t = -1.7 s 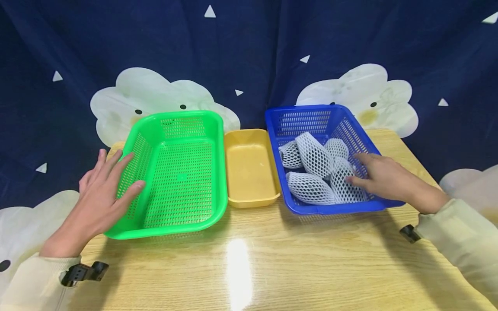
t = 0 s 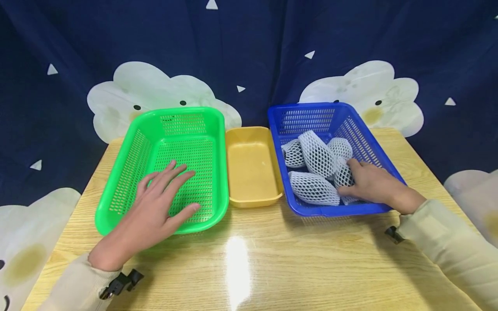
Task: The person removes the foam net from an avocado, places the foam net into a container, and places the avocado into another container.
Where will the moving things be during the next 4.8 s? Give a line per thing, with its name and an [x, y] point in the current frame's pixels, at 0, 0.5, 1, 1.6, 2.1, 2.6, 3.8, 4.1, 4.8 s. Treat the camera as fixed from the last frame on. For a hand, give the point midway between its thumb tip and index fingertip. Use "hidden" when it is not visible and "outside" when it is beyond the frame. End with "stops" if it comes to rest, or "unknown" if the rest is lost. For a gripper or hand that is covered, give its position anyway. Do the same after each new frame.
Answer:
dark green avocado: [346, 178] [346, 176] [350, 174] [347, 172] [346, 171] [329, 187] [289, 256] [284, 261] [279, 263]
white foam net: [345, 176] [345, 175] [348, 173] [345, 172] [343, 172] [325, 186] [287, 255] [283, 261] [278, 265]
left hand: [199, 189] [208, 189] [217, 190] [216, 189] [218, 193] [229, 197] [261, 243] [262, 246] [260, 267]
right hand: [344, 176] [341, 174] [343, 172] [339, 171] [336, 170] [318, 185] [282, 254] [277, 260] [276, 260]

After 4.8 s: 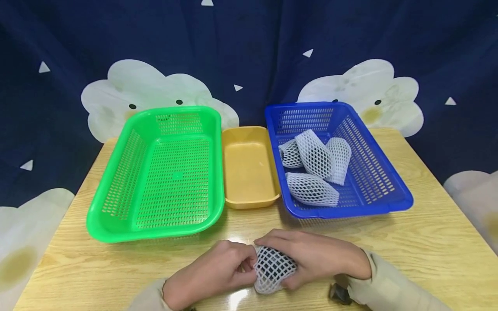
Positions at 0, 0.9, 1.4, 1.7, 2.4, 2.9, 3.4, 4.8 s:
white foam net: [274, 269] [279, 266] [279, 266] [280, 266] [283, 268] stops
left hand: [255, 270] [260, 266] [262, 264] [268, 260] [277, 265] [282, 264] [283, 266] [278, 268]
right hand: [272, 263] [283, 263] [287, 269] [287, 270] [289, 274] [289, 271] [290, 266] [283, 262]

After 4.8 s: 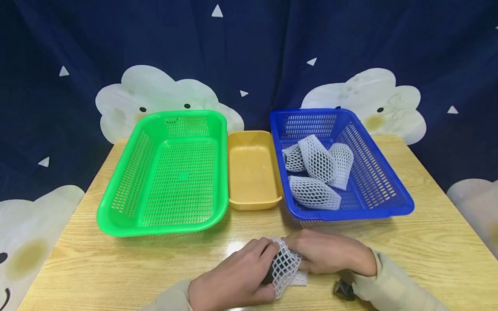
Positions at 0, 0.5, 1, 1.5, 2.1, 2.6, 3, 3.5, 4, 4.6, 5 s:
dark green avocado: [275, 266] [273, 267] [266, 264] [261, 255] [225, 227] [196, 208] [185, 199] [172, 189] [163, 190] [156, 193] [155, 197]
white foam net: [286, 267] [286, 267] [287, 262] [285, 264] [275, 259] stops
left hand: [279, 267] [280, 266] [278, 261] [270, 252] [241, 222] [215, 201] [202, 193] [187, 185] [176, 187] [169, 192] [165, 198]

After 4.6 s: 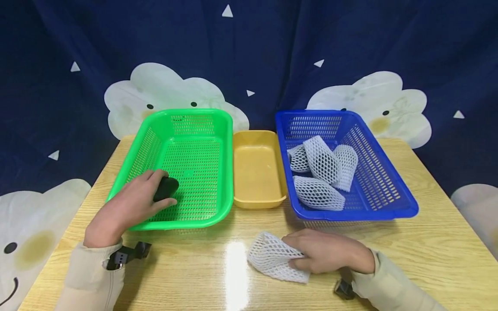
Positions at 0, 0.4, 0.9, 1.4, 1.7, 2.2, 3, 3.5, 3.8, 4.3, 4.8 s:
dark green avocado: [165, 188] [163, 193] [163, 196] [161, 200] [162, 202] [150, 207] stops
white foam net: [276, 257] [276, 257] [276, 258] [276, 259] [276, 258] [276, 258] [275, 259] [272, 249] [268, 239] [268, 217] [274, 188]
left hand: [175, 189] [171, 194] [170, 196] [168, 202] [168, 202] [174, 191] [176, 184] [183, 183] [188, 185] [196, 189] [210, 198]
right hand: [291, 262] [291, 261] [292, 261] [291, 261] [292, 262] [293, 261] [292, 261] [284, 253] [278, 246] [276, 227] [280, 204]

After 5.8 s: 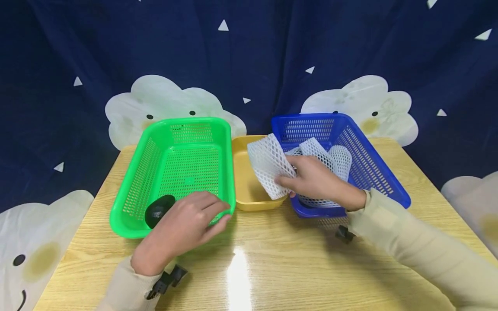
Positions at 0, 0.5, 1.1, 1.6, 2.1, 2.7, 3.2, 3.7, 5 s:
white foam net: [271, 166] [263, 151] [251, 145] [249, 145] [249, 143] [248, 142] [251, 151] stops
left hand: [231, 212] [232, 213] [233, 218] stops
right hand: [279, 178] [273, 162] [266, 150] [265, 143] [265, 139] [256, 139] [257, 146] [262, 138] [307, 137]

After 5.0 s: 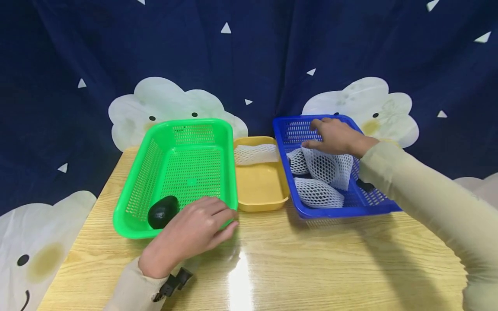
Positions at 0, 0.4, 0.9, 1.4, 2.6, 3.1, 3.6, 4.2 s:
avocado in white foam net: [320, 163] [320, 163] [320, 163] [321, 165] [321, 166] [322, 163] [320, 164] [306, 176]
right hand: [308, 138] [314, 144] [316, 155] [318, 161] [319, 164] [320, 158] [319, 157] [303, 176]

